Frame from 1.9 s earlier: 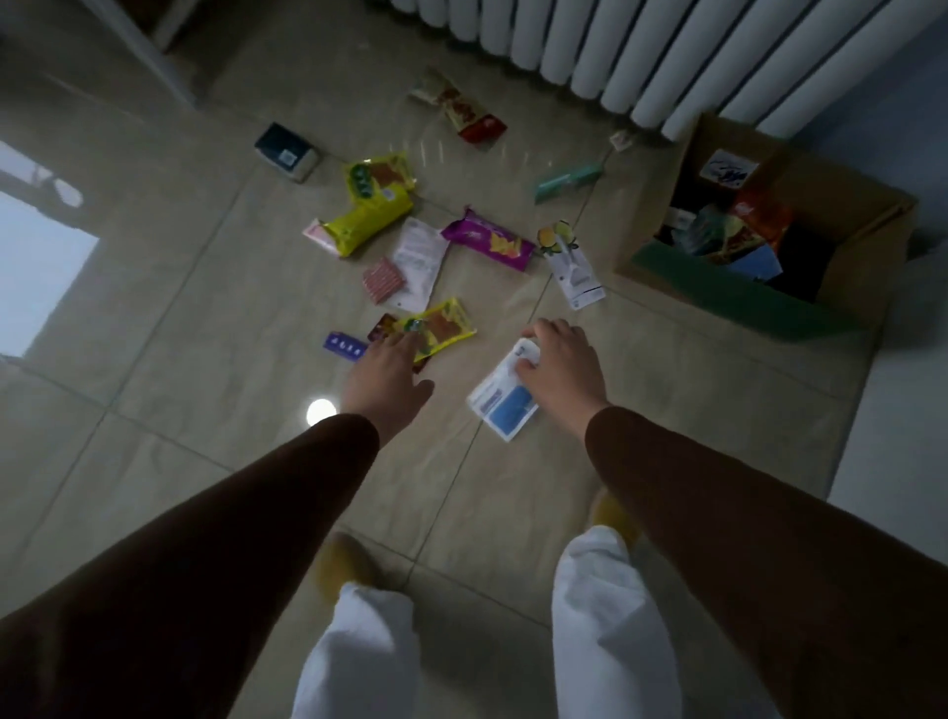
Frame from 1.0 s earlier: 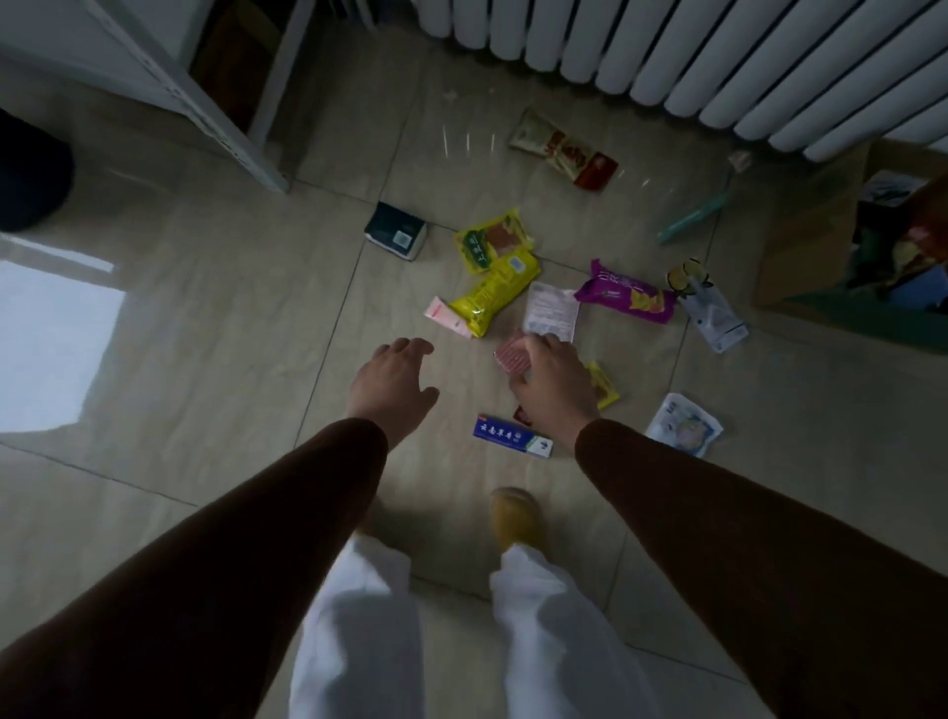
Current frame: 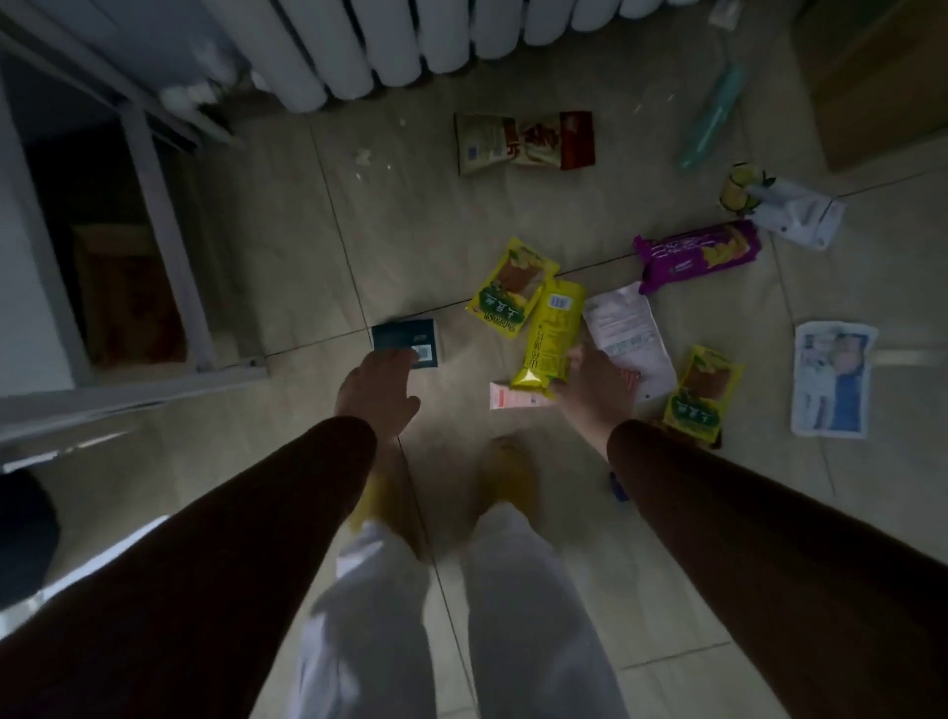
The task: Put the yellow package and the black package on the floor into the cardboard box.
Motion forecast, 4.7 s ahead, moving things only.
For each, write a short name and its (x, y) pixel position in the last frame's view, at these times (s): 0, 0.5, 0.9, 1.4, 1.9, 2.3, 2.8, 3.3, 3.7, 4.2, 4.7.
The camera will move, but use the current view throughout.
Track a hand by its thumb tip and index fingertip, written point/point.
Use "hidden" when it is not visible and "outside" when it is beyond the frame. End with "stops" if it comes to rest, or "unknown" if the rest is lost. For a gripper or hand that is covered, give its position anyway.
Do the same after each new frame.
black package: (406, 341) (419, 346) (433, 332) (515, 295) (529, 319) (597, 380) (774, 543) (941, 519) outside outside outside
long yellow package: (550, 336) (551, 338) (542, 340) (518, 375) (548, 389) (658, 496) (881, 680) outside outside outside outside
yellow and green snack pouch: (512, 288) (512, 288) (512, 288) (526, 259) (540, 276) (632, 329) (864, 508) outside outside outside outside
small pink tube: (518, 396) (518, 396) (518, 396) (548, 399) (596, 399) (751, 516) outside outside outside outside outside
left hand: (416, 393)/(413, 348) (411, 365)/(412, 321) (442, 341)/(427, 319) (536, 294)/(500, 266) (546, 327)/(536, 289) (636, 413)/(625, 352) (917, 667)/(887, 576) outside outside outside outside
right hand: (554, 382)/(568, 363) (530, 333)/(569, 325) (521, 334)/(535, 334) (518, 355)/(543, 384) (552, 367)/(562, 380) (674, 498)/(695, 494) outside outside outside outside outside

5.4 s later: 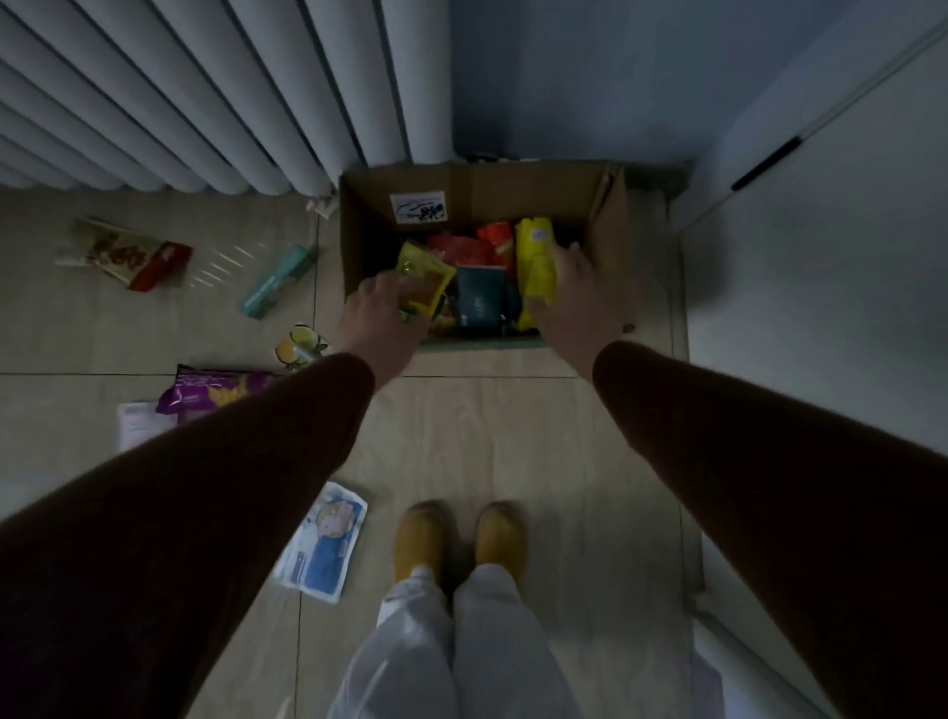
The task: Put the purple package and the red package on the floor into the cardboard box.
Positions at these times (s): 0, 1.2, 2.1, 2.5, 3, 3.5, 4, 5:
long yellow package: (535, 270) (518, 284) stops
red and cream package: (129, 255) (129, 255) (129, 255) (129, 255) (129, 255) (129, 255) (136, 265) (274, 295)
purple package: (215, 391) (215, 391) (215, 391) (215, 391) (215, 391) (215, 391) (215, 390) (300, 366)
left hand: (424, 311)/(398, 270) outside/(45, 716) outside outside outside outside (95, 252)/(124, 233) (260, 304)/(269, 291)
right hand: (529, 296)/(552, 249) outside/(167, 673) outside outside outside (30, 372)/(62, 371) (206, 387)/(227, 414) (271, 370)/(313, 357)

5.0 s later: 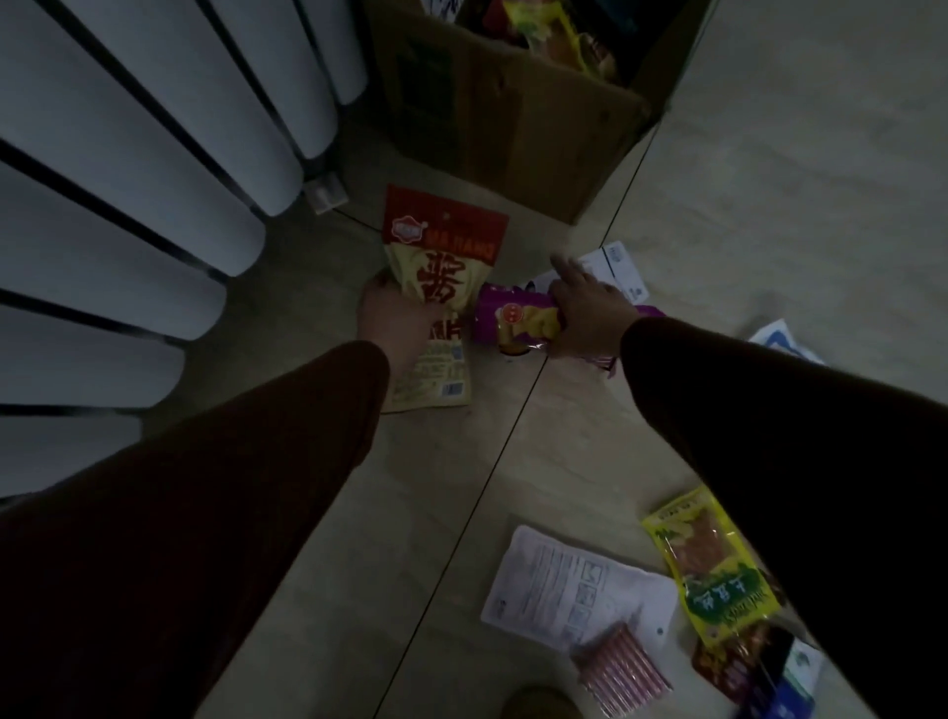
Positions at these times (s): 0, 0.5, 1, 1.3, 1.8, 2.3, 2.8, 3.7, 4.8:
red and cream package: (436, 297) (440, 354) (433, 369) (429, 381) (468, 422) (454, 422) (407, 551) outside outside
purple package: (548, 322) (536, 398) (537, 390) (543, 382) (525, 381) (512, 395) (641, 507) outside outside
slim teal packet: (416, 283) (419, 277) (433, 282) (434, 301) (434, 332) hidden hidden (928, 663) (935, 69)
white pouch with citrus picture: (600, 274) (578, 363) (567, 373) (576, 391) (553, 476) (548, 430) (693, 613) outside outside
left hand: (449, 306)/(432, 291) (453, 381)/(407, 330) (454, 394)/(409, 354) (457, 401)/(413, 382) (505, 429)/(448, 403) (487, 438)/(458, 413) (471, 668)/(400, 578) unknown
right hand: (544, 353)/(546, 295) (530, 431)/(555, 348) (528, 426)/(573, 359) (533, 410)/(580, 357) (508, 389)/(573, 380) (508, 419)/(525, 414) (706, 632)/(767, 574) unknown

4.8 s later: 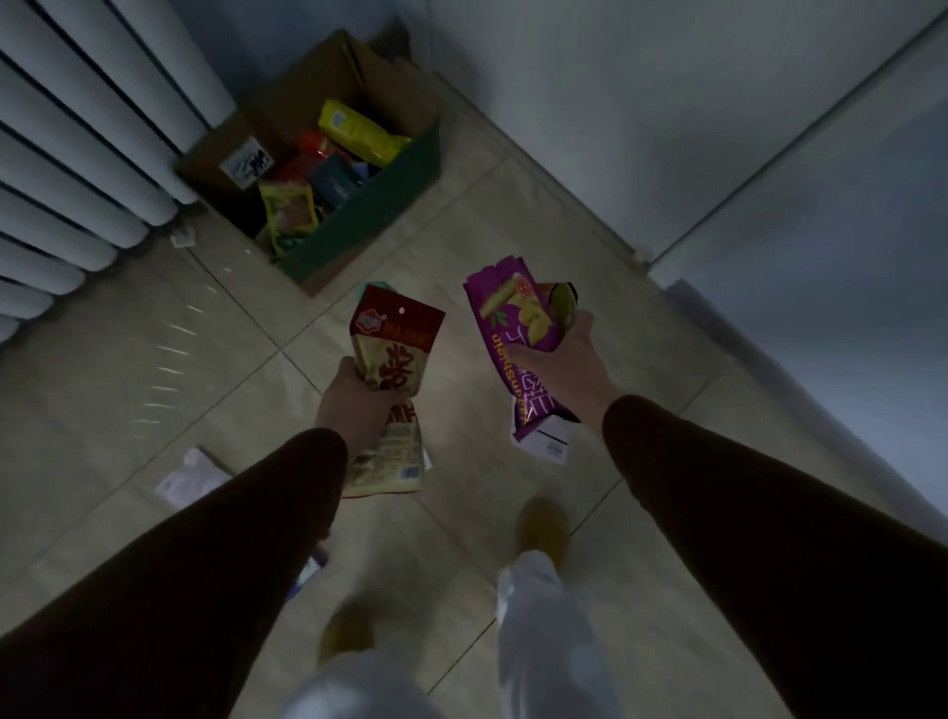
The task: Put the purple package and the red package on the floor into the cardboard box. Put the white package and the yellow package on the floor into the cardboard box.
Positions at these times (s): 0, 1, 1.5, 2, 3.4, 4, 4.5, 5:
red and cream package: (390, 385) (282, 209) (321, 175) stops
purple package: (518, 341) (356, 126) (348, 136) (348, 136) (348, 136) hidden hidden hidden
slim teal packet: (370, 289) (324, 219) (304, 189) stops
white pouch with citrus picture: (550, 378) (393, 138) (387, 143) (382, 148) (382, 148) hidden hidden hidden
left hand: (409, 390)/(378, 373) (267, 135)/(245, 150) (282, 158)/(269, 149) (322, 257)/(305, 237) (59, 663)/(63, 622) (78, 568)/(101, 527) (173, 550)/(199, 529) (223, 548)/(232, 541)
right hand: (506, 348)/(554, 326) (311, 71)/(346, 46) (340, 115)/(335, 103) (380, 216)/(368, 199) (180, 618)/(185, 589) (178, 571)/(207, 545) (259, 597)/(290, 590) (286, 578)/(312, 587)

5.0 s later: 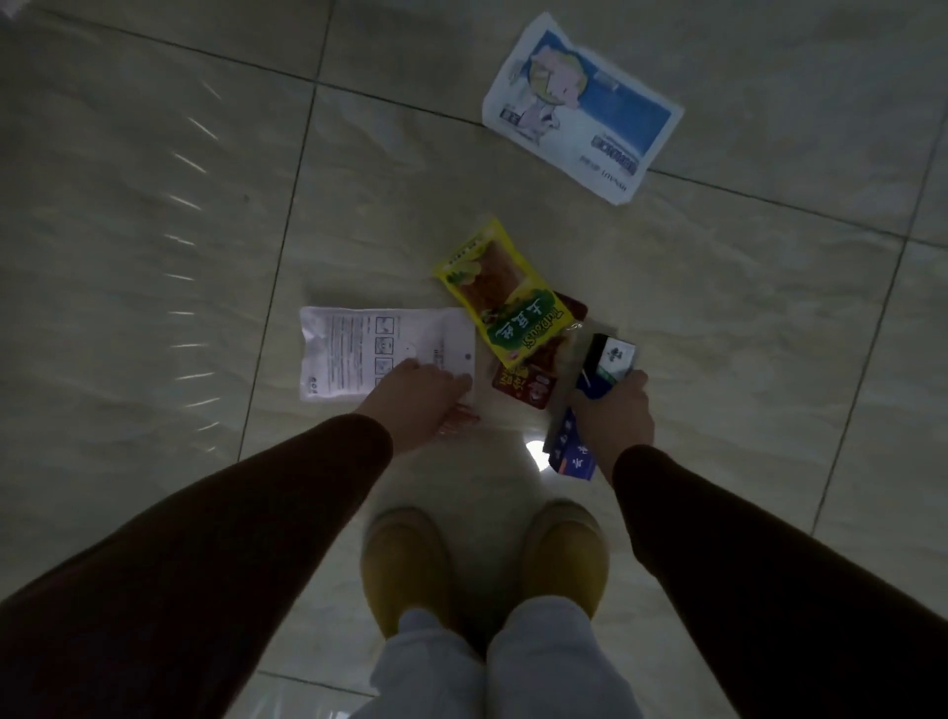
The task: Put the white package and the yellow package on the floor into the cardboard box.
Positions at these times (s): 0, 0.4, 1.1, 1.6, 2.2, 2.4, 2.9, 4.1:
white printed package: (387, 353) (404, 354) (418, 350) (431, 362) (550, 192) (597, 147) (590, 139) outside
small red striped packet: (453, 418) (399, 320) (404, 343) (431, 354) (606, 96) (670, 42) (650, 44) hidden
blue toothpaste box: (594, 405) (504, 299) (551, 373) (556, 364) (758, 212) (798, 161) (763, 156) hidden
yellow and green snack pouch: (504, 293) (464, 274) (520, 373) (521, 367) (683, 238) (721, 191) (703, 187) hidden
dark red snack packet: (533, 368) (519, 382) hidden hidden hidden hidden hidden hidden
white and blue cartoon package: (582, 108) (582, 108) (582, 108) (582, 108) (582, 108) (582, 108) (579, 83) outside
left hand: (455, 404)/(457, 393) (395, 333)/(391, 312) (410, 343)/(402, 342) (428, 360)/(427, 350) (551, 177)/(535, 173) (598, 113)/(586, 113) (595, 109)/(579, 109) outside
right hand: (571, 390)/(613, 383) (478, 299)/(510, 274) (521, 348)/(574, 348) (526, 353)/(568, 342) (719, 205)/(769, 183) (758, 157)/(810, 132) (727, 152)/(773, 133) unknown

